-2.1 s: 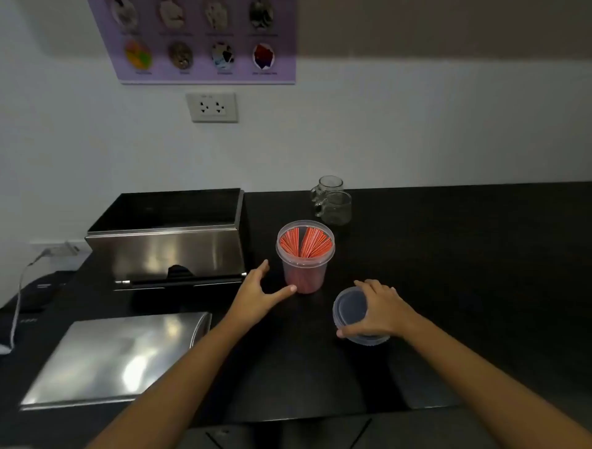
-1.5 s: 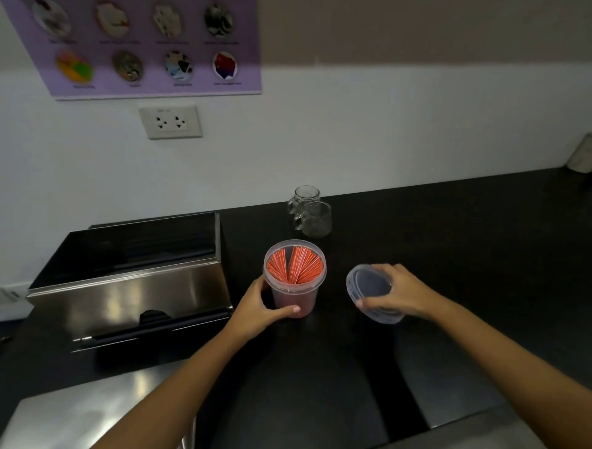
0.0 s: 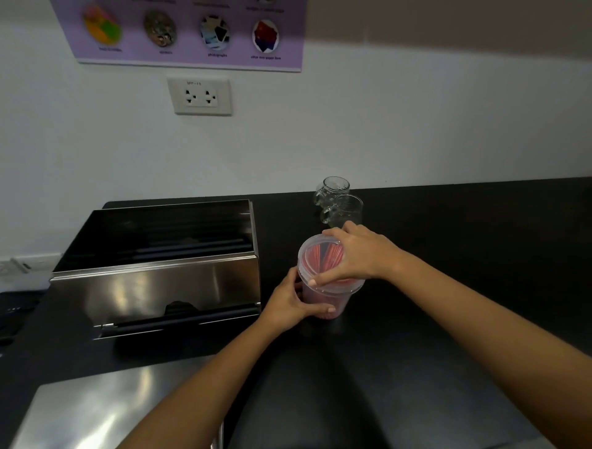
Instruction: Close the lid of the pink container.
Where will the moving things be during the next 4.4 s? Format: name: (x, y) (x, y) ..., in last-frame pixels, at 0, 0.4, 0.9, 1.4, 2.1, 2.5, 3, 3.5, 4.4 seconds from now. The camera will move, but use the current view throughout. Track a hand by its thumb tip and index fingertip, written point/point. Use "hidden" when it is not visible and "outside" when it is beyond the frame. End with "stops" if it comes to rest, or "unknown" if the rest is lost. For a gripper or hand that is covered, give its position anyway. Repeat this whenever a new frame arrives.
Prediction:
clear plastic container of pink straws: (328, 285) (329, 285) (330, 286) (329, 284) (327, 284) (326, 283) (326, 284) (325, 285) (328, 298)
left hand: (333, 309)/(311, 263) (333, 310)/(311, 263) (334, 309)/(311, 263) (333, 309)/(309, 262) (332, 309)/(310, 263) (333, 309)/(313, 266) (333, 309)/(315, 270) (334, 309)/(313, 267) (258, 354)/(258, 332)
right hand: (309, 284)/(320, 230) (324, 292)/(322, 234) (319, 290)/(323, 235) (327, 285)/(330, 231) (329, 297)/(323, 228) (319, 293)/(326, 229) (316, 291)/(327, 229) (314, 293)/(327, 231) (318, 278)/(324, 236)

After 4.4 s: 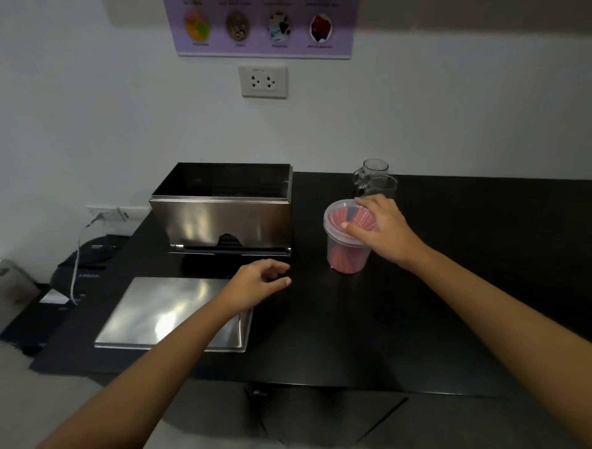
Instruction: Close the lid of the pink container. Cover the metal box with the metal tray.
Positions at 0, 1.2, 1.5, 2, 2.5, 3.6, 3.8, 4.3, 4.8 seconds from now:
flat shiny metal tray cover: (176, 313) (200, 313) (204, 312) (204, 311) (200, 304) (188, 228) (199, 215) (221, 173) (228, 172)
left hand: (289, 280)/(290, 266) (132, 310)/(127, 284) (140, 313)/(127, 300) (149, 306)/(133, 300) (142, 303)/(129, 297) (108, 232)/(109, 217) (119, 212)/(128, 205) (153, 168)/(160, 173) (165, 169)/(167, 170)
right hand: (341, 223)/(352, 194) (237, 305)/(261, 292) (238, 310)/(261, 305) (236, 301)/(260, 302) (221, 302)/(245, 300) (219, 221)/(259, 205) (231, 206)/(271, 195) (253, 155)/(270, 152) (258, 149)/(273, 153)

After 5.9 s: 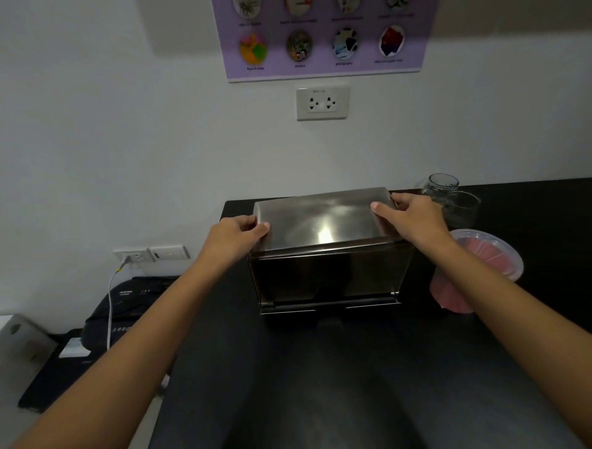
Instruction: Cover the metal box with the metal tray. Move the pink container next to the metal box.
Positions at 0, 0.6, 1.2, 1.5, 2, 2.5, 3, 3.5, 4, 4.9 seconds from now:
left hand: (266, 220)/(253, 214) (267, 220)/(255, 216) (268, 221)/(253, 215) (268, 223)/(252, 215) (248, 209)/(251, 211) (256, 208)/(263, 218) (253, 210)/(259, 211) (256, 218)/(250, 215) (298, 206)/(297, 192) (464, 291)/(439, 256)
right hand: (372, 200)/(386, 193) (381, 205)/(389, 197) (380, 209)/(390, 201) (382, 212)/(391, 203) (396, 194)/(390, 196) (389, 199)/(382, 198) (388, 200)/(381, 197) (398, 201)/(390, 201) (449, 214)/(440, 203) (547, 252)/(536, 232)

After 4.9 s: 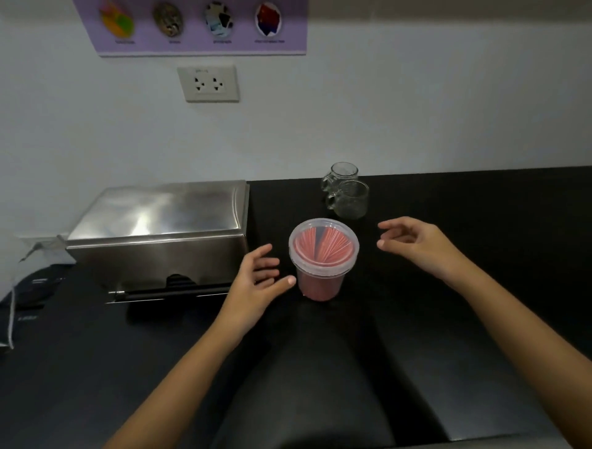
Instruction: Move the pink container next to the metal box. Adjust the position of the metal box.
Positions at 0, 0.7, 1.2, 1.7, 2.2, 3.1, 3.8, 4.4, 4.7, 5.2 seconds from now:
clear plastic container of pink straws: (322, 266) (319, 259) (315, 222) (304, 201) (302, 192) stops
round clear plastic lid: (324, 244) (321, 244) (314, 207) (303, 186) (301, 176) stops
left hand: (292, 279)/(274, 245) (311, 277)/(296, 241) (314, 233)/(294, 211) (307, 207)/(286, 194) (304, 197)/(287, 188) (320, 222)/(297, 209) (314, 279)/(313, 260) (193, 318)/(191, 305) (137, 301)/(133, 288) (110, 279)/(95, 244)
right hand: (375, 242)/(373, 222) (327, 282)/(334, 243) (324, 242)/(327, 215) (312, 218)/(317, 200) (309, 206)/(316, 194) (335, 211)/(336, 205) (348, 244)/(348, 235) (258, 273)/(274, 261) (222, 262)/(251, 233) (218, 265)/(244, 236)

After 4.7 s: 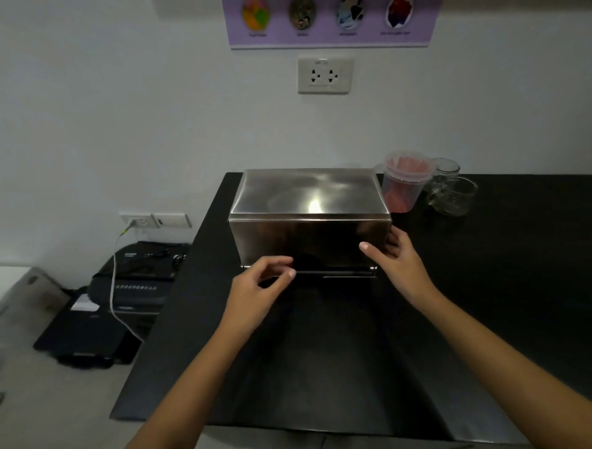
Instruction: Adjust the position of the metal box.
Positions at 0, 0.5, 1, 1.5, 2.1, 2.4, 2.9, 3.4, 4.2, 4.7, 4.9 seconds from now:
flat shiny metal tray cover: (309, 193) (309, 193) (307, 183) (313, 158) (316, 142) (315, 140) (316, 135) stops
stainless steel dispenser box: (309, 237) (310, 240) (310, 232) (314, 201) (315, 181) (315, 179) (316, 171) stops
left hand: (293, 274)/(295, 261) (256, 253)/(232, 221) (263, 239)/(256, 218) (274, 210)/(265, 189) (277, 186)/(268, 171) (279, 182)/(270, 170) (280, 176)/(274, 165) (282, 174)/(273, 164) (276, 183)/(269, 174) (315, 202)/(312, 194) (343, 194)/(341, 181)
right hand: (362, 246)/(380, 220) (352, 248)/(370, 223) (348, 240)/(362, 218) (350, 208)/(362, 192) (345, 189)/(355, 177) (345, 182)/(358, 170) (344, 177)/(356, 164) (344, 176)/(357, 164) (347, 174)/(357, 168) (408, 209)/(417, 205) (420, 207)/(427, 203)

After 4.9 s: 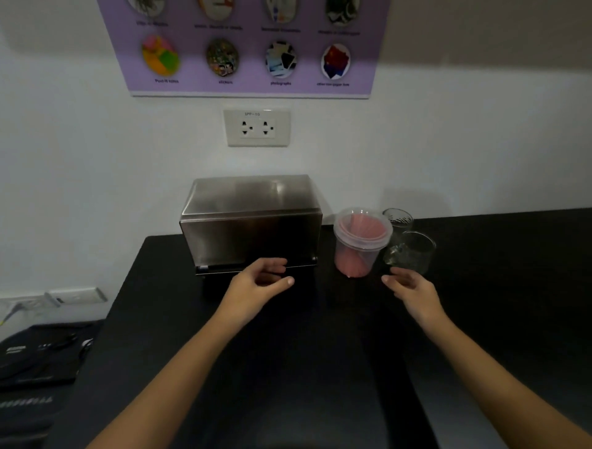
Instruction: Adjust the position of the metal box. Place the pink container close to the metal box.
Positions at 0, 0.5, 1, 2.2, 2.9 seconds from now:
clear plastic container of pink straws: (359, 245) (359, 245) (362, 245) (351, 231) (351, 231)
round clear plastic lid: (363, 227) (363, 227) (364, 226) (353, 214) (353, 214)
left hand: (291, 279)/(287, 261) (359, 263)/(335, 238) (356, 270)/(334, 247) (345, 251)/(329, 233) (345, 252)/(329, 235)
right hand: (382, 278)/(388, 270) (367, 271)/(377, 249) (382, 235)/(383, 212) (364, 229)/(367, 200) (365, 230)/(366, 201)

